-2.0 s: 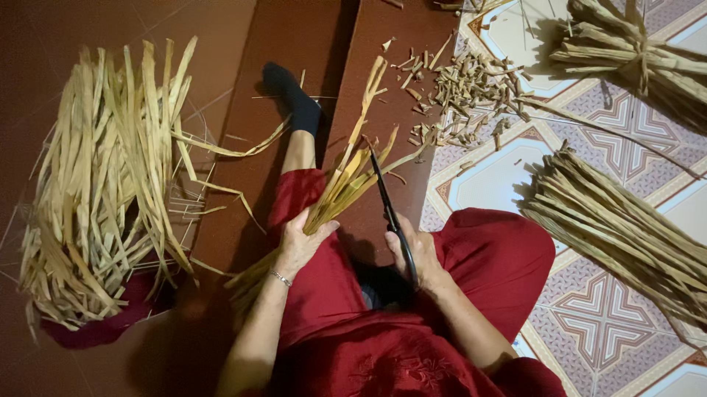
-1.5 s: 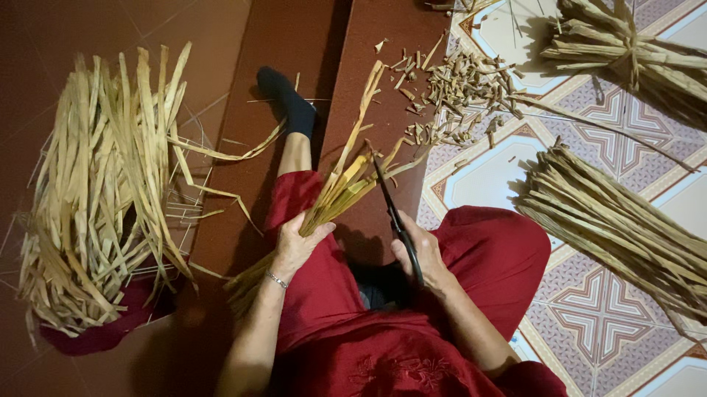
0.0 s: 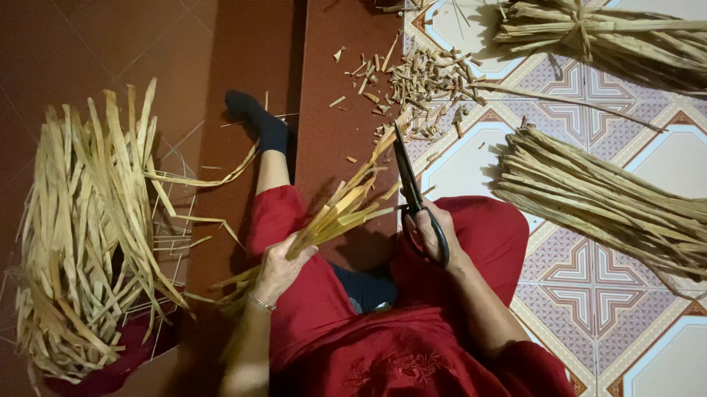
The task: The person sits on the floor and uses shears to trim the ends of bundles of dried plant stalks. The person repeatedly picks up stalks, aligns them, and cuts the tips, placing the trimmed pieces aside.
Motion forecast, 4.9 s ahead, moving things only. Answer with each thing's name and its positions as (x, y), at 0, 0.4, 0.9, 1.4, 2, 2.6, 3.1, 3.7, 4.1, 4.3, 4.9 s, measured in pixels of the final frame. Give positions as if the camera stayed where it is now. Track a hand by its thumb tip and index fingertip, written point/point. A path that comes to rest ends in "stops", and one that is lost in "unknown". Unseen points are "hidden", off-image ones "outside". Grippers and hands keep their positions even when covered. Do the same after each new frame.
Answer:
black metal shears: (414, 202) (411, 208) (407, 208) (418, 226) (405, 218) (399, 225) (417, 212) (391, 223) (397, 222) (409, 206) (425, 201)
bunch of dried stalks: (304, 239) (299, 233) (298, 242) (272, 225) (265, 229) (260, 228) (258, 231) (257, 240) (253, 240) (256, 236) (256, 231)
left hand: (314, 248)/(308, 230) (305, 240)/(304, 246) (309, 249)/(305, 237) (285, 232)/(283, 241) (272, 223)/(274, 241) (256, 219)/(265, 240) (250, 224)/(263, 246) (243, 234)/(266, 249) (238, 232)/(265, 246) (242, 234)/(265, 251) (242, 230)/(259, 253)
right hand: (420, 211)/(403, 193) (412, 231)/(406, 194) (411, 218)/(399, 203) (424, 238)/(407, 208) (404, 232)/(392, 221) (408, 235)/(381, 220) (410, 220)/(390, 213) (397, 218)/(367, 224) (397, 220)/(376, 220) (407, 215)/(385, 206) (424, 204)/(396, 198)

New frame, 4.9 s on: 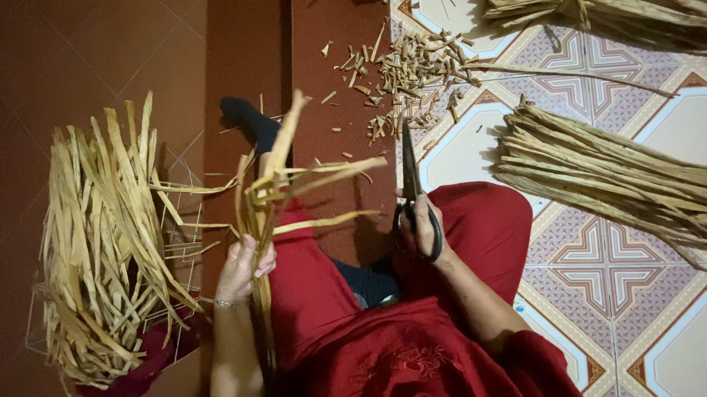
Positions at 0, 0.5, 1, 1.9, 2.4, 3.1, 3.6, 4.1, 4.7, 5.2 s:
black metal shears: (413, 196) (375, 254) (391, 228) (381, 204) (363, 203) (369, 192) stops
bunch of dried stalks: (258, 236) (235, 237) (245, 241) (268, 243) (279, 241) (319, 243) (334, 245) (338, 246) (421, 222) (620, 201)
left hand: (245, 237)/(264, 257) (212, 227)/(245, 245) (220, 232)/(252, 253) (256, 235)/(273, 248) (285, 240)/(285, 233) (322, 251)/(299, 208) (322, 276)/(300, 227) (317, 263)/(308, 253) (332, 246)/(346, 215) (517, 187)/(564, 136)
right hand: (424, 198)/(397, 193) (395, 245)/(366, 252) (398, 223)/(381, 228) (373, 200)/(373, 197) (370, 226)/(379, 197) (321, 234)/(317, 222) (343, 238)/(328, 233) (343, 246)/(332, 244) (493, 211)/(487, 201) outside

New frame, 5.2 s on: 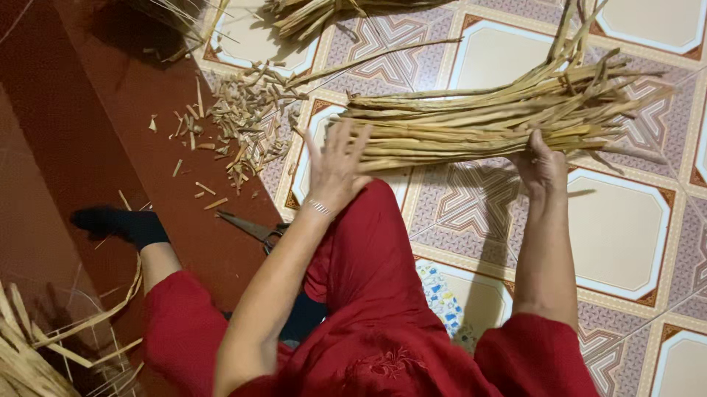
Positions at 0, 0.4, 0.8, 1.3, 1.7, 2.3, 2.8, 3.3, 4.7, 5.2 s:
black metal shears: (263, 234) (263, 234) (263, 234) (263, 234) (247, 254) (237, 247) (215, 259) (255, 245) (276, 275) (223, 234)
bunch of dried stalks: hidden hidden hidden hidden hidden (40, 347) (17, 365) outside (129, 308) (129, 308)
left hand: (368, 178)/(367, 122) (265, 248)/(253, 228) (241, 303)/(228, 284) (200, 312)/(190, 299) (103, 317)/(85, 315) (66, 313)/(3, 364) (33, 338)/outside outside (191, 285)/(187, 269) (135, 300)/(126, 277)
right hand: (535, 127)/(529, 122) (554, 123)/(548, 122) (514, 148)/(536, 168) (347, 157)/(352, 155) (278, 233)/(279, 215) (281, 236)/(271, 233) (264, 250)/(253, 248) (289, 234)/(285, 217) (282, 279)/(273, 266) (250, 229)/(250, 217)

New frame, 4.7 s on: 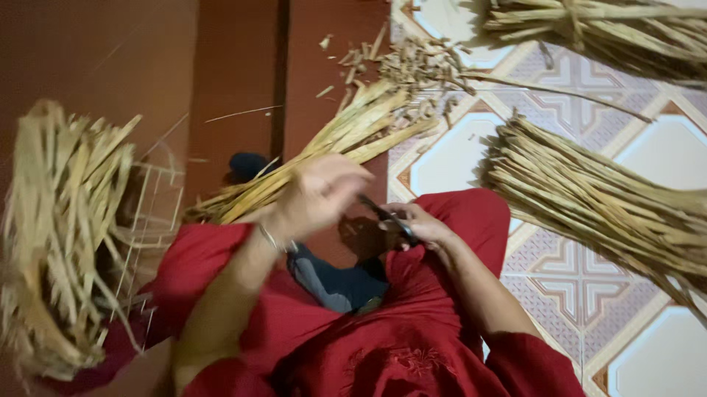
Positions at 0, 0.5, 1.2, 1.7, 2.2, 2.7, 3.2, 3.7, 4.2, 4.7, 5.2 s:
black metal shears: (392, 222) (413, 156) (446, 130) (436, 139) (429, 151) (410, 159) (401, 156) (440, 150) (414, 157) (392, 163) (392, 163)
small handful of dried stalks: hidden hidden hidden hidden hidden (378, 119) (374, 122) (356, 117) (356, 132) stops
left hand: (344, 182)/(348, 167) (390, 159)/(396, 137) (367, 124)/(359, 123) (365, 138)/(361, 134) (383, 137)/(379, 128) (382, 124)/(381, 118) (383, 127)/(385, 127) (366, 123)/(361, 121) (368, 135)/(357, 127) (373, 131)/(373, 134) (377, 130)/(379, 127)
right hand: (386, 228)/(378, 213) (404, 170)/(407, 160) (438, 123)/(436, 132) (434, 137)/(423, 143) (432, 148)/(415, 152) (413, 156)/(398, 173) (398, 165)/(395, 163) (441, 149)/(423, 155) (410, 157)/(401, 168) (389, 167)/(385, 167) (391, 166)/(388, 169)

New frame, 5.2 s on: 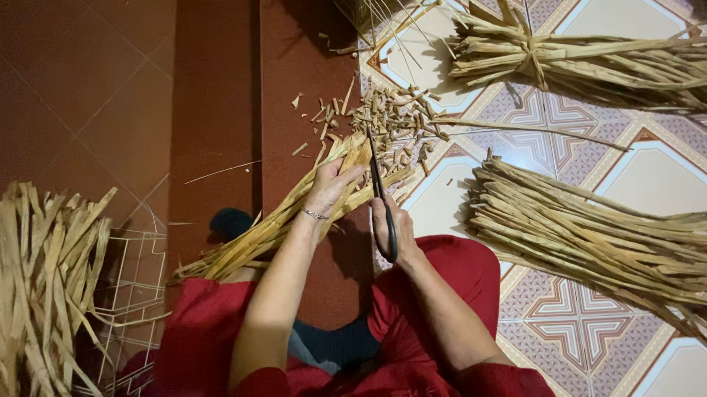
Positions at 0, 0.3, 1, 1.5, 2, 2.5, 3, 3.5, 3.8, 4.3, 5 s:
black metal shears: (380, 196) (436, 173) (399, 187) (392, 190) (382, 195) (384, 188) (454, 170) (399, 190) (385, 197) (383, 196) (423, 172)
small handful of dried stalks: (345, 169) (352, 166) (344, 173) (343, 176) (345, 168) (351, 169) (373, 173) (344, 171) (342, 179) (340, 176) (315, 191)
left hand: (362, 167)/(363, 163) (366, 169)/(359, 169) (363, 173)/(358, 165) (365, 176)/(361, 171) (362, 165)/(359, 167) (368, 172)/(365, 171) (378, 183)/(371, 175) (360, 166)/(356, 160) (360, 174)/(358, 167) (354, 170)/(357, 170) (334, 189)/(327, 192)
right hand: (380, 200)/(377, 202) (442, 173)/(424, 170) (400, 192)/(395, 203) (389, 197)/(389, 191) (378, 200)/(379, 203) (385, 191)/(377, 193) (457, 172)/(439, 162) (399, 190)/(391, 200) (381, 203)/(382, 192) (379, 204)/(379, 203) (428, 171)/(407, 174)

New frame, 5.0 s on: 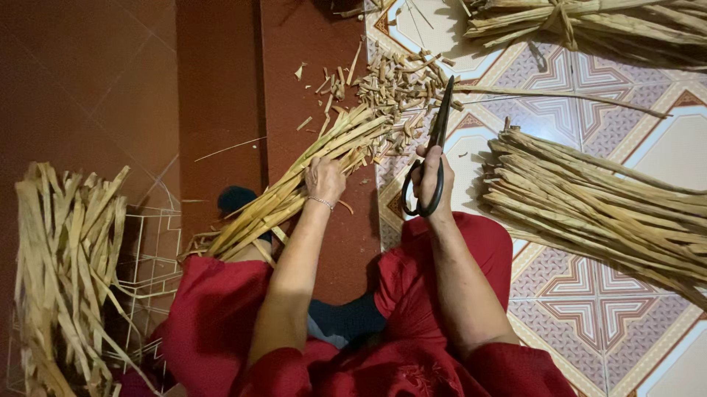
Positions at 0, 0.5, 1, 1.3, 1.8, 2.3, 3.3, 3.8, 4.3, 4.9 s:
black metal shears: (434, 151) (397, 173) (412, 164) (381, 176) (382, 177) (382, 178) (413, 163) (389, 180) (389, 179) (360, 168)
small handful of dried stalks: (326, 173) (334, 171) (345, 163) (334, 170) (336, 173) (343, 172) (347, 166) (344, 171) (336, 174) (204, 142)
left hand: (344, 171)/(338, 174) (354, 164)/(347, 166) (354, 159)/(350, 168) (348, 155)/(345, 157) (351, 160)/(350, 152) (358, 159)/(358, 160) (364, 157)/(358, 154) (363, 161)/(356, 154) (356, 163)/(353, 158) (216, 98)/(225, 102)
right hand: (439, 149)/(417, 153) (396, 174)/(391, 190) (411, 162)/(401, 173) (383, 183)/(380, 174) (383, 182)/(381, 189) (380, 187)/(384, 188) (407, 165)/(403, 171) (384, 189)/(387, 177) (374, 183)/(382, 178) (359, 186)/(358, 157)

